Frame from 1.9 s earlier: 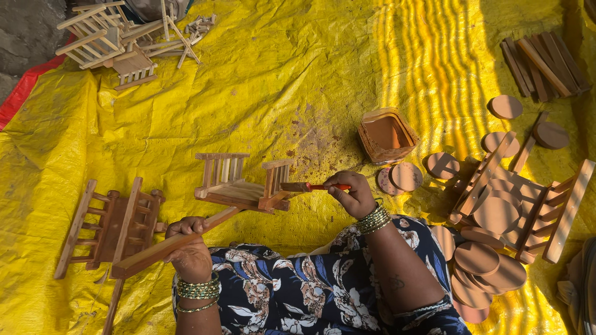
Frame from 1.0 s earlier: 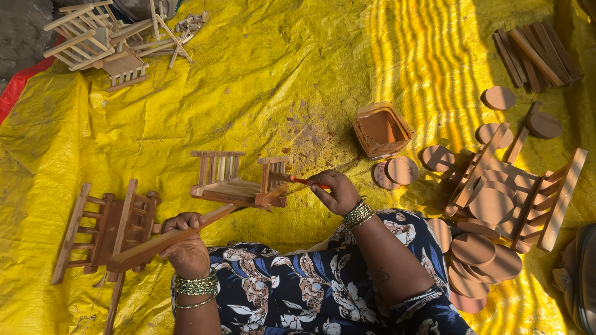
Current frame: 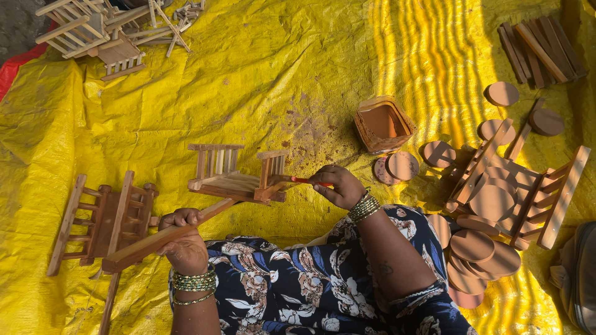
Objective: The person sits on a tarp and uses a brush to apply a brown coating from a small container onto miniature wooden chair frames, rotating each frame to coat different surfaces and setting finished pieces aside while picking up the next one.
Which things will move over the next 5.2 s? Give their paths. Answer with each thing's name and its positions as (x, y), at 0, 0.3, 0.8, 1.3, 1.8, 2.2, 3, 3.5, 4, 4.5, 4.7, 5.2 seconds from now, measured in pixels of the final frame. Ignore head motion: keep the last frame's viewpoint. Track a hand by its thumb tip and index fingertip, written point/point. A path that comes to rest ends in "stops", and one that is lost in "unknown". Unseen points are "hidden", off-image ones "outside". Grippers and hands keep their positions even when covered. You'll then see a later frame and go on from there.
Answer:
red-handled paintbrush: (302, 181) (302, 173) (310, 159) (301, 179) (300, 179) (297, 190) (301, 185) (305, 172) (303, 185) (293, 184) (304, 190) (306, 183)
right hand: (316, 185)/(312, 179) (317, 186)/(313, 179) (323, 175)/(322, 168) (314, 188)/(311, 181) (313, 185)/(309, 177) (312, 195)/(307, 191) (315, 196)/(311, 190) (324, 184)/(320, 176) (320, 196)/(315, 189) (310, 191)/(307, 186) (317, 190)/(315, 187) (321, 185)/(319, 183)

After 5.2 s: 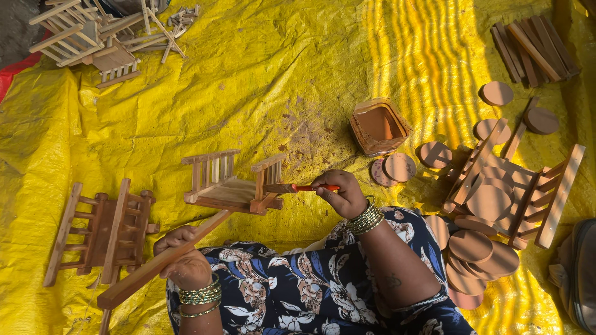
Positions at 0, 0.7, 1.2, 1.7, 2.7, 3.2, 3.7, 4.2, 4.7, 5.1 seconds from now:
miniature wooden frame with slatted sides and long pole: (227, 194) (228, 191) (229, 185) (231, 186) (231, 186) (229, 188) (226, 190) (247, 185) (249, 183) (244, 180)
red-handled paintbrush: (303, 188) (313, 174) (298, 183) (300, 177) (297, 187) (294, 190) (301, 183) (307, 180) (308, 186) (299, 182)
left hand: (165, 273)/(178, 240) (227, 203)/(186, 201) (237, 196)/(196, 196) (239, 197)/(202, 197) (240, 196)/(201, 197) (238, 197)/(199, 198) (208, 195)/(203, 190) (199, 181)/(214, 189) (210, 177)/(220, 183) (202, 177)/(217, 184)
right hand: (317, 190)/(315, 187) (329, 174)/(323, 174) (309, 185)/(306, 181) (311, 185)/(310, 179) (306, 194)/(302, 187) (302, 197)/(298, 190) (307, 191)/(308, 183) (321, 178)/(322, 173) (310, 191)/(316, 190) (306, 194)/(304, 189)

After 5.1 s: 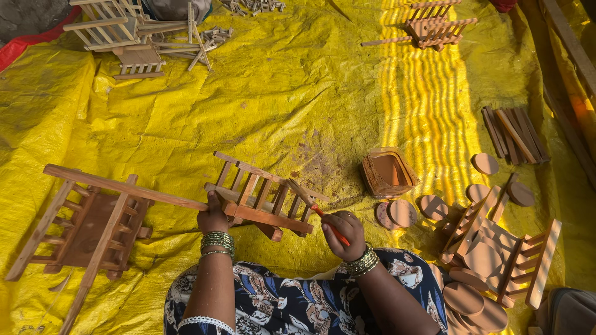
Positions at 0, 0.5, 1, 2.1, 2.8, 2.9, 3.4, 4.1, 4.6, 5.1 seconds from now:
red-handled paintbrush: (318, 211) (317, 216) (320, 225) (320, 209) (309, 217) (308, 214) (316, 230) (411, 190) (404, 180) (406, 186)
left hand: (211, 190)/(222, 199) (209, 191)/(222, 200) (207, 189)/(221, 200) (201, 190)/(217, 200) (204, 191)/(217, 199) (206, 191)/(218, 199) (205, 187)/(219, 196) (204, 191)/(215, 200) (201, 193)/(212, 201) (198, 196)/(209, 207)
right hand: (323, 225)/(322, 219) (323, 222)/(322, 217) (322, 228)/(319, 225) (326, 217)/(324, 211) (317, 228)/(316, 221) (318, 225)/(317, 217) (322, 232)/(319, 231) (411, 187)/(416, 188) (406, 179)/(410, 180) (410, 187)/(412, 186)

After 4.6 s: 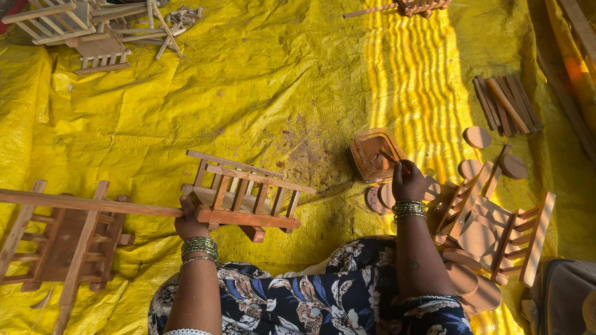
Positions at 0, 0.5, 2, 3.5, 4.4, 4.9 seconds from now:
miniature wooden frame with slatted sides and long pole: (235, 200) (232, 200) (240, 196) (242, 196) stops
red-handled paintbrush: (394, 161) (396, 167) (424, 180) (313, 232) (305, 211) (299, 207)
left hand: (180, 192)/(194, 198) (178, 195)/(193, 204) (188, 189)/(202, 192) (191, 188)/(205, 191) (197, 186)/(211, 191) (199, 186)/(212, 189)
right hand: (395, 160)/(400, 160) (401, 168)/(403, 166) (441, 180)/(432, 181) (327, 242)/(325, 235) (315, 229)/(308, 216) (307, 222)/(302, 213)

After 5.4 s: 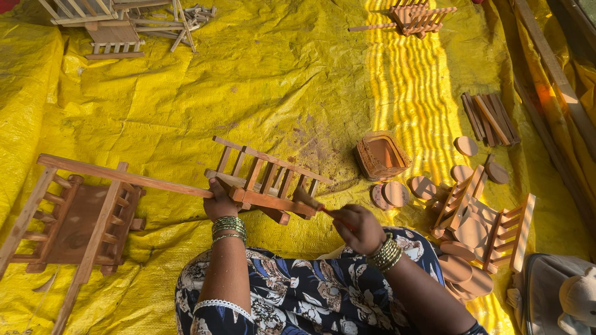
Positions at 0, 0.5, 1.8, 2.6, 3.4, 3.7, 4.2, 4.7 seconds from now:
red-handled paintbrush: (323, 208) (333, 194) (340, 191) (333, 198) (330, 193) (328, 191) (334, 213) (346, 211)
left hand: (211, 177)/(220, 183) (206, 172)/(214, 177) (197, 181)/(211, 188) (202, 180)/(214, 185) (211, 178)/(220, 183) (213, 177)/(222, 181) (209, 177)/(218, 181) (199, 181)/(211, 184)
right hand: (337, 223)/(331, 213) (344, 205)/(342, 198) (351, 200)/(347, 195) (345, 213)/(343, 204) (328, 208)/(332, 202) (328, 204)/(333, 200) (343, 224)/(342, 218) (351, 212)/(352, 210)

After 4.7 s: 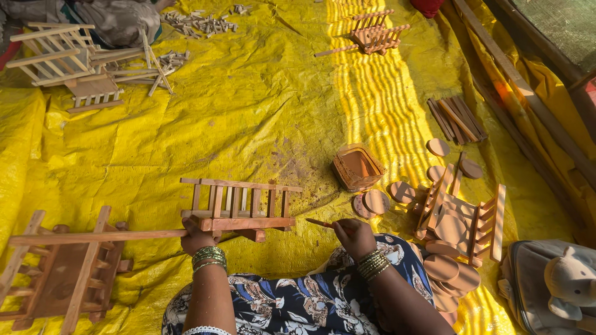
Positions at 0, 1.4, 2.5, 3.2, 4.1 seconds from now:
red-handled paintbrush: (329, 225) (324, 222) (317, 232) (310, 224) (306, 225)
right hand: (334, 225)/(335, 223) (338, 225)/(335, 225) (328, 232)/(327, 231) (317, 240)/(317, 230) (318, 228)/(315, 225)

